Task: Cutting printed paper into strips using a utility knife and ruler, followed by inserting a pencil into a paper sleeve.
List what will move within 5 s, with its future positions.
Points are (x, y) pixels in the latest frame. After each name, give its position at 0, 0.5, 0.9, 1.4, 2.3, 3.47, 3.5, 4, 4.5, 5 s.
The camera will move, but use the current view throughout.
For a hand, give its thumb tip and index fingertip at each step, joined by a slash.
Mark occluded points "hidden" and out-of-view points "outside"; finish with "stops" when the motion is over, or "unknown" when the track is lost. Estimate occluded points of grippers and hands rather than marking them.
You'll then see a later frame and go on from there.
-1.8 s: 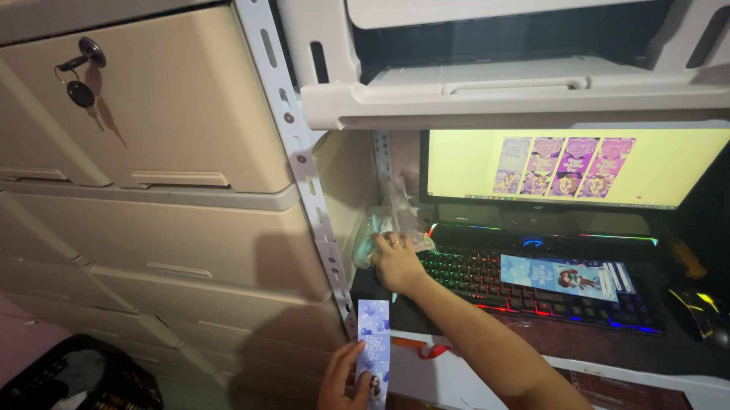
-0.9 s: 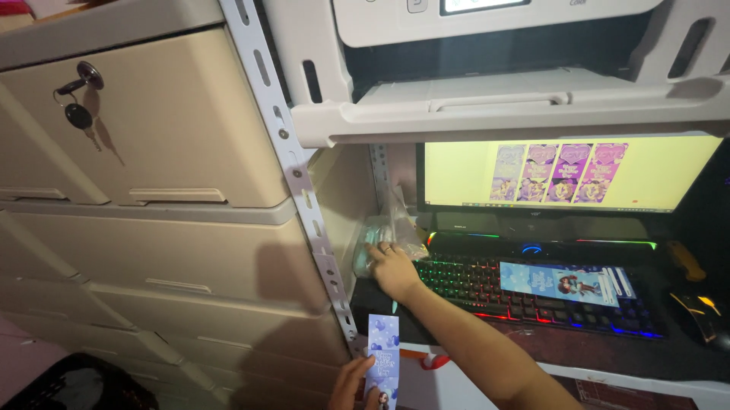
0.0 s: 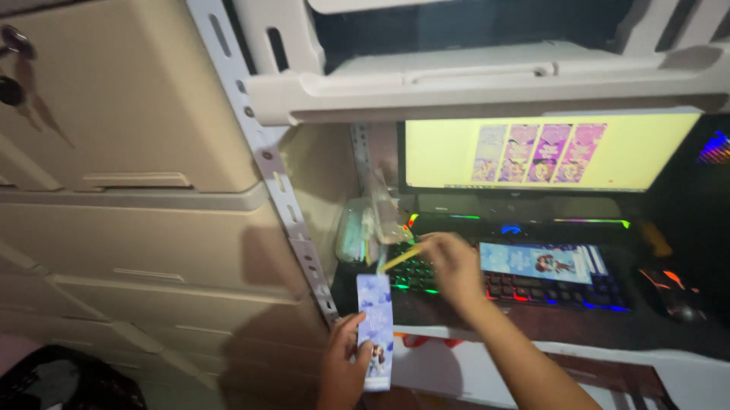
purple printed card: (375, 331) (441, 337) (470, 362) (480, 358) (501, 363) (514, 384) stops
yellow pen: (406, 255) (501, 300) (485, 328) (524, 313) (559, 320) (554, 325) (554, 325) (559, 329) (555, 333) (542, 345)
left hand: (366, 343)/(363, 316) (428, 340)/(435, 311) (470, 357)/(468, 333) (476, 357)/(478, 326) (491, 369)/(503, 330) (514, 393)/(527, 342) (513, 392)/(528, 342) (522, 394)/(533, 340) (519, 390)/(535, 335) (524, 396)/(536, 335)
right hand: (424, 245)/(421, 244) (545, 276)/(540, 281) (524, 297)/(523, 303) (546, 299)/(541, 293) (583, 306)/(573, 292) (571, 301)/(569, 280) (571, 301)/(570, 282) (571, 308)/(571, 289) (574, 305)/(569, 294) (564, 309)/(549, 303)

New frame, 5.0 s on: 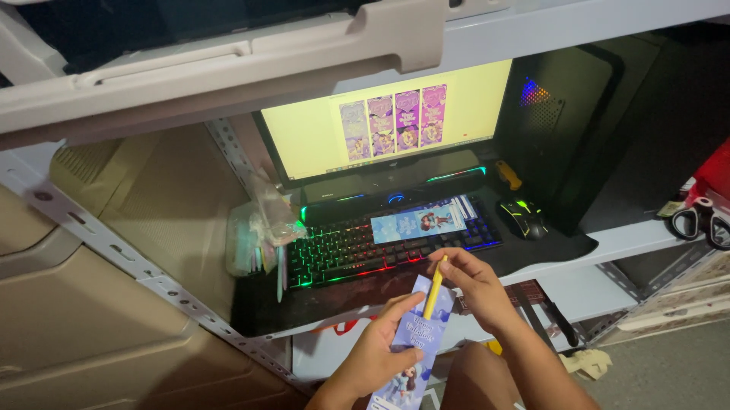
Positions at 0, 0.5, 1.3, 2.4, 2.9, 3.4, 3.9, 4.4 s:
purple printed card: (415, 343) (418, 336) (420, 326) (420, 332) (410, 309) (411, 306) (410, 305) (407, 280)
yellow pen: (431, 301) (422, 322) (425, 316) (422, 327) (412, 304) (411, 301) (410, 301) (408, 280)
left hand: (422, 353)/(424, 294) (416, 318)/(420, 282) (421, 329)/(420, 277) (423, 332)/(417, 279) (408, 308)/(400, 262) (406, 303)/(396, 260) (411, 311)/(395, 259) (338, 280)/(346, 262)
right hand: (441, 263)/(430, 261) (434, 275)/(419, 266) (426, 281)/(443, 287) (427, 277)/(430, 280) (428, 321)/(425, 315) (416, 331)/(405, 315) (421, 326)/(408, 320) (411, 290)/(402, 286)

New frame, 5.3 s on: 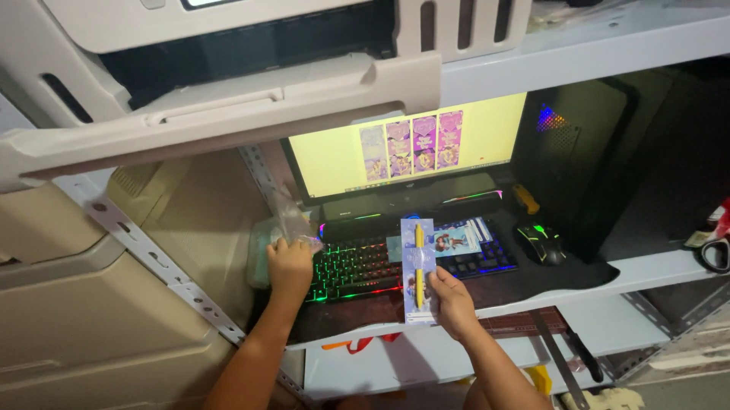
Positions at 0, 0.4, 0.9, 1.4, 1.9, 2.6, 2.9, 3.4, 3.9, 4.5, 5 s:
purple printed card: (419, 271) (421, 270) (427, 272) (454, 274) (482, 265) (508, 244) (521, 249) (519, 248) (517, 233) (495, 235) (478, 244)
yellow pen: (419, 266) (421, 267) (427, 266) (456, 269) (486, 261) (518, 245) (529, 250) (526, 249) (524, 231) (494, 234) (477, 240)
clear plastic sleeve: hidden hidden (302, 245) (386, 305) (400, 294) (408, 292) (425, 304) (418, 331) (429, 356) (428, 352) (427, 358)
left hand: (292, 254)/(301, 259) (294, 256)/(302, 260) (315, 256)/(322, 256) (374, 310)/(387, 310) (375, 278)/(385, 282) (399, 286)/(405, 264) (405, 306)/(433, 301) (422, 309)/(427, 318) (443, 300)/(430, 289) stops
right hand: (430, 275)/(418, 268) (431, 274)/(422, 269) (436, 274)/(427, 269) (459, 275)/(454, 268) (490, 276)/(490, 273) (501, 264)/(506, 243) (512, 266)/(522, 245) (511, 268)/(520, 246) (514, 248)/(518, 232) (485, 252)/(488, 238) (469, 258)/(470, 246)

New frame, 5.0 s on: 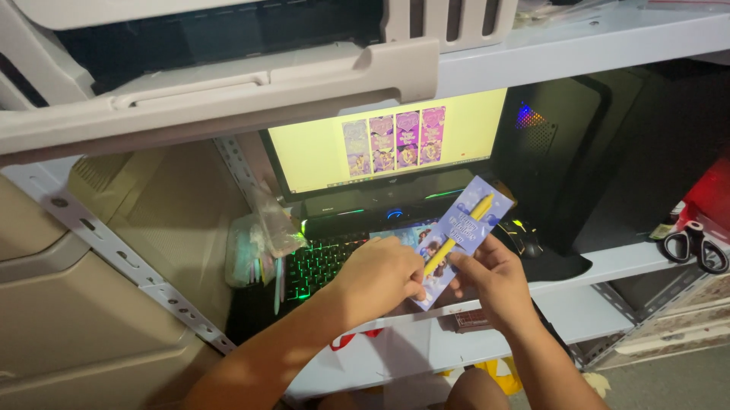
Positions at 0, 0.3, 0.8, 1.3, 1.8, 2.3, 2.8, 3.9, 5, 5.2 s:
purple printed card: (459, 240) (451, 245) (445, 251) (438, 261) (437, 261) (425, 275) (420, 279) (413, 320) (417, 333) (421, 342)
yellow pen: (457, 237) (452, 237) (447, 243) (438, 253) (439, 253) (428, 263) (422, 274) (413, 315) (417, 334) (423, 341)
clear plastic sleeve: (408, 355) (408, 357) (411, 358) (411, 362) (417, 364) (412, 364) (399, 359) (405, 354) (417, 338) (421, 342)
left hand: (421, 293)/(410, 288) (424, 297)/(414, 291) (418, 298)/(418, 303) (411, 309)/(410, 309) (411, 311)/(406, 318) (410, 315)/(408, 315) (411, 310)/(402, 310) (418, 304)/(408, 301) (408, 268)/(399, 274) (413, 264)/(399, 272)
right hand: (450, 255)/(451, 243) (446, 256)/(445, 249) (445, 258)/(439, 253) (441, 270)/(430, 260) (444, 269)/(432, 262) (431, 282)/(425, 277) (423, 297)/(414, 285) (433, 264)/(424, 254) (431, 301)/(411, 284) (427, 301)/(413, 300)

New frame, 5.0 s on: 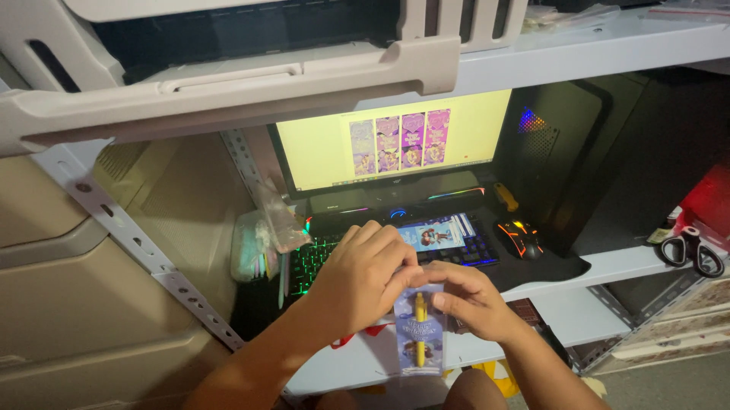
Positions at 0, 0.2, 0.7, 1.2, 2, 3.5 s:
purple printed card: (420, 328) (424, 337) (414, 356) (418, 345) (408, 340) (414, 331)
yellow pen: (420, 329) (426, 336) (415, 356) (418, 342) (409, 336) hidden
clear plastic sleeve: (420, 333) (424, 337) (414, 348) (418, 336) (408, 329) (415, 315)
left hand: (412, 264)/(404, 269) (418, 261)/(404, 268) (418, 257)/(407, 259) (416, 302)/(418, 276) (395, 289)/(404, 295) (423, 295)/(416, 274)
right hand: (434, 298)/(414, 281) (430, 297)/(416, 296) (415, 301)/(408, 303) (424, 283)/(421, 284) (428, 290)/(421, 293) (433, 285)/(427, 286)

